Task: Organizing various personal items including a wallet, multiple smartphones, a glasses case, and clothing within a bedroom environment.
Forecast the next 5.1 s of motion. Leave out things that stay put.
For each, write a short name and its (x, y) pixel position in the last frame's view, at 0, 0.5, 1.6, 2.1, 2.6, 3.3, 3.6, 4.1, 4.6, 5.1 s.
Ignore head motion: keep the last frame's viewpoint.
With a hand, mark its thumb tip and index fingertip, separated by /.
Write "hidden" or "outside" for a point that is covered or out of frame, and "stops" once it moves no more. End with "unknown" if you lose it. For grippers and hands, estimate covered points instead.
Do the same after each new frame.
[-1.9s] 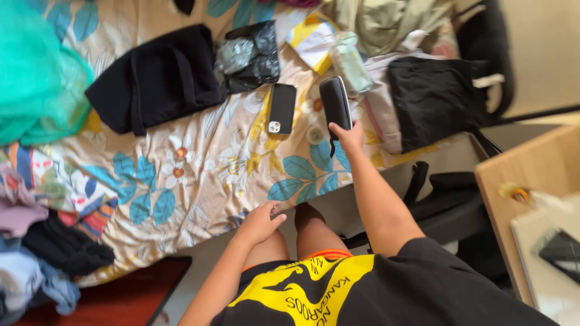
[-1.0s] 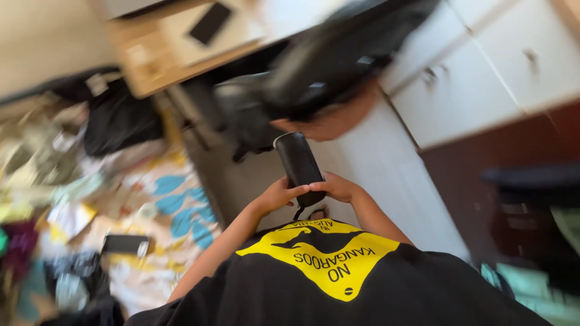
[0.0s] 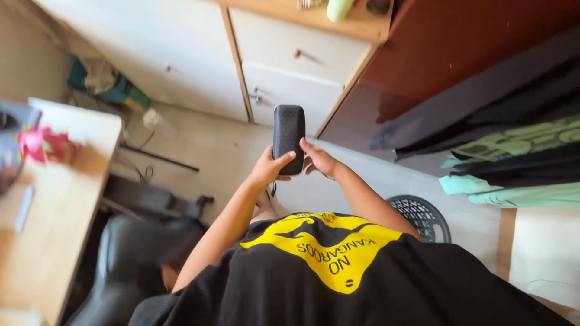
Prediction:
black zippered case: (288, 139) (255, 60) (274, 45) (293, 45) (289, 35) (291, 29) (289, 23) hidden hidden hidden
white-fronted wooden drawer: (299, 50) (299, 50) (288, 91) (286, 95) (283, 91) (281, 87) (283, 55) (293, 36) (282, 38) (282, 38)
left hand: (293, 153)/(284, 145) (256, 72)/(251, 71) (263, 45)/(268, 54) (298, 52)/(276, 33) (290, 66)/(297, 22) (284, 47)/(285, 31) (259, 58)/(259, 56) (265, 69)/(259, 46) (253, 95)/(241, 82) (245, 196)/(227, 202)
right hand: (301, 141)/(292, 149) (295, 54)/(297, 63) (279, 99)/(274, 104) (276, 106)/(275, 115) (271, 105)/(271, 115) (287, 101)/(272, 109) (296, 91)/(280, 99) (297, 48)/(287, 61) (281, 50)/(278, 62) (217, 159)/(222, 167)

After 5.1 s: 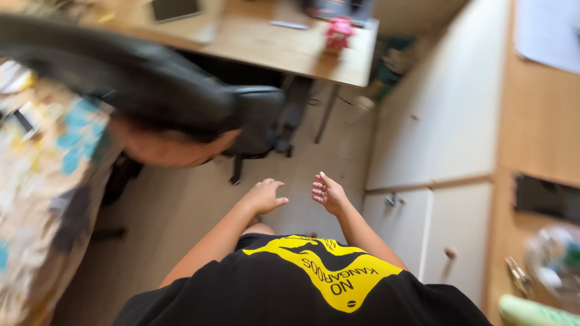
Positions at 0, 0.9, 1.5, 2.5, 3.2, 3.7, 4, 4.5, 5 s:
white iPhone-style case with black inside: (22, 122) (22, 122) (22, 122) (23, 123) outside (24, 59) (36, 60) (44, 25) outside
pale green smartphone with ring holder: (176, 7) (176, 7) (176, 7) (176, 7) (176, 7) (176, 7) (176, 7) (176, 7) outside
left hand: (286, 202)/(281, 184) (79, 258)/(73, 248) (42, 177)/(50, 178) (39, 148)/(45, 149) (6, 74)/(23, 73) (48, 90)/(61, 88) (70, 94)/(87, 96) (97, 38)/(115, 48) (177, 22)/outside
right hand: (322, 173)/(315, 178) (86, 204)/(93, 212) (55, 127)/(63, 138) (72, 107)/(75, 118) (35, 72)/(41, 75) (56, 83)/(64, 78) (47, 84)/(58, 70) (67, 39)/(73, 37) (113, 2)/(121, 4)

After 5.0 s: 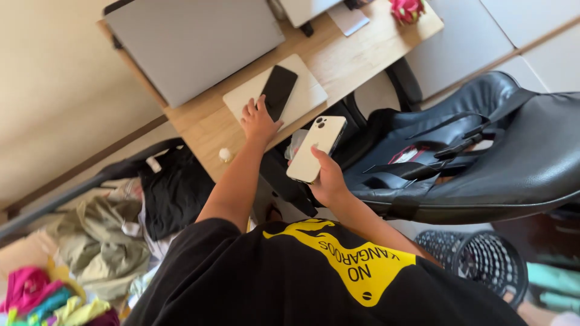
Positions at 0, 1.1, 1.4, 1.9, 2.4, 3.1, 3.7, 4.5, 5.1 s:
white iPhone-style case with black inside: (316, 149) (324, 189) (387, 267) (511, 298) (556, 218) outside outside outside outside
pale green smartphone with ring holder: (276, 92) (276, 164) (298, 240) (436, 261) (506, 186) (542, 61) outside outside outside
left hand: (283, 122)/(263, 96) (275, 185)/(281, 172) (307, 271)/(314, 257) (440, 285)/(437, 275) (515, 197)/(505, 195) (559, 71)/(546, 72) outside outside outside
right hand: (315, 149)/(301, 146) (321, 204)/(306, 189) (387, 273)/(371, 263) (497, 300)/(482, 283) (547, 219)/(533, 209) outside outside outside outside

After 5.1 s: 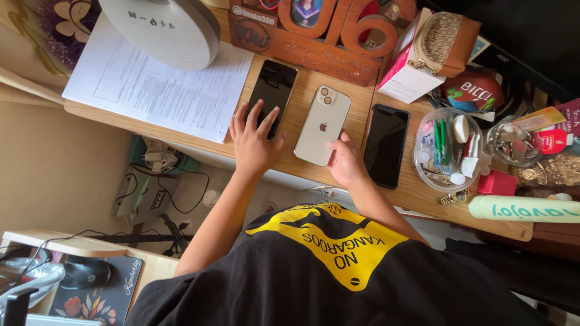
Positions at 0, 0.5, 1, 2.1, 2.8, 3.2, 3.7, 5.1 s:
white iPhone-style case with black inside: (323, 126) (313, 112) (311, 109) (296, 104) (298, 104) (296, 110) (296, 110) hidden
black smartphone: (385, 146) (385, 146) (387, 135) (334, 114) (332, 121) (332, 121) (332, 121) hidden
left hand: (282, 134)/(279, 110) (310, 151)/(319, 126) (315, 148)/(312, 122) (297, 143)/(300, 125) (295, 146)/(298, 119) (370, 179)/(357, 133) (360, 217)/(349, 190) outside
right hand: (331, 144)/(327, 127) (326, 142)/(317, 136) (351, 158)/(373, 131) (311, 133)/(345, 103) (345, 142)/(370, 122) (377, 197)/(377, 189) (397, 215)/(393, 211) outside

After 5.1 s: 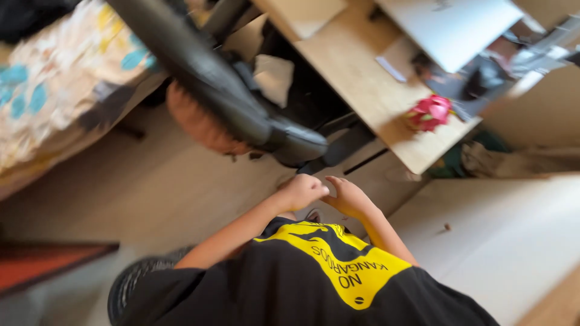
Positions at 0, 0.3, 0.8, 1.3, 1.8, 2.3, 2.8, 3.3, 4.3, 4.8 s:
yellow and white paper packet: hidden hidden hidden outside outside outside outside outside (128, 31) (128, 31)
pale green wet wipes pack: hidden hidden outside outside outside outside outside outside outside (80, 14)
left hand: (326, 191)/(312, 197) (237, 187)/(240, 183) (92, 162)/(98, 161) (50, 98)/(55, 100) (54, 43)/(62, 45) (121, 9)/(125, 15) outside outside outside outside
right hand: (322, 199)/(327, 176) (256, 205)/(254, 183) (99, 173)/(100, 153) (45, 95)/(38, 78) (48, 23)/(54, 9) outside outside outside outside (80, 20)/(106, 11)

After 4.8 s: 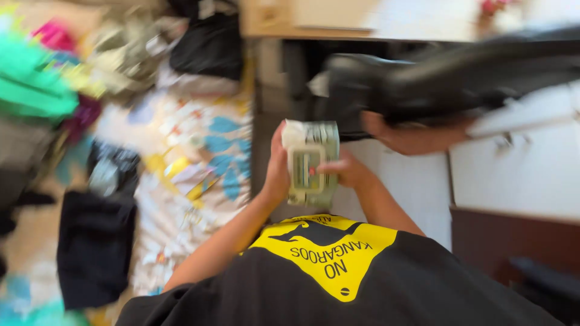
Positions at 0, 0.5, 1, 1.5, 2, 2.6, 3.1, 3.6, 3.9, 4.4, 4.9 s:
pale green wet wipes pack: (311, 164) (548, 224) outside outside outside outside hidden hidden hidden hidden hidden
left hand: (284, 147)/(287, 124) (552, 225)/(548, 205) outside outside outside outside (464, 233)/(447, 224) (371, 273)/(354, 270) (300, 251)/(287, 249) (212, 216)/(211, 215) (209, 195)/(205, 201)
right hand: (327, 164)/(310, 144) (565, 220)/(546, 204) outside outside outside outside/(565, 98) (470, 190)/(446, 185) (350, 222)/(335, 218) (281, 203)/(273, 201) (234, 170)/(237, 173) (214, 178)/(220, 180)

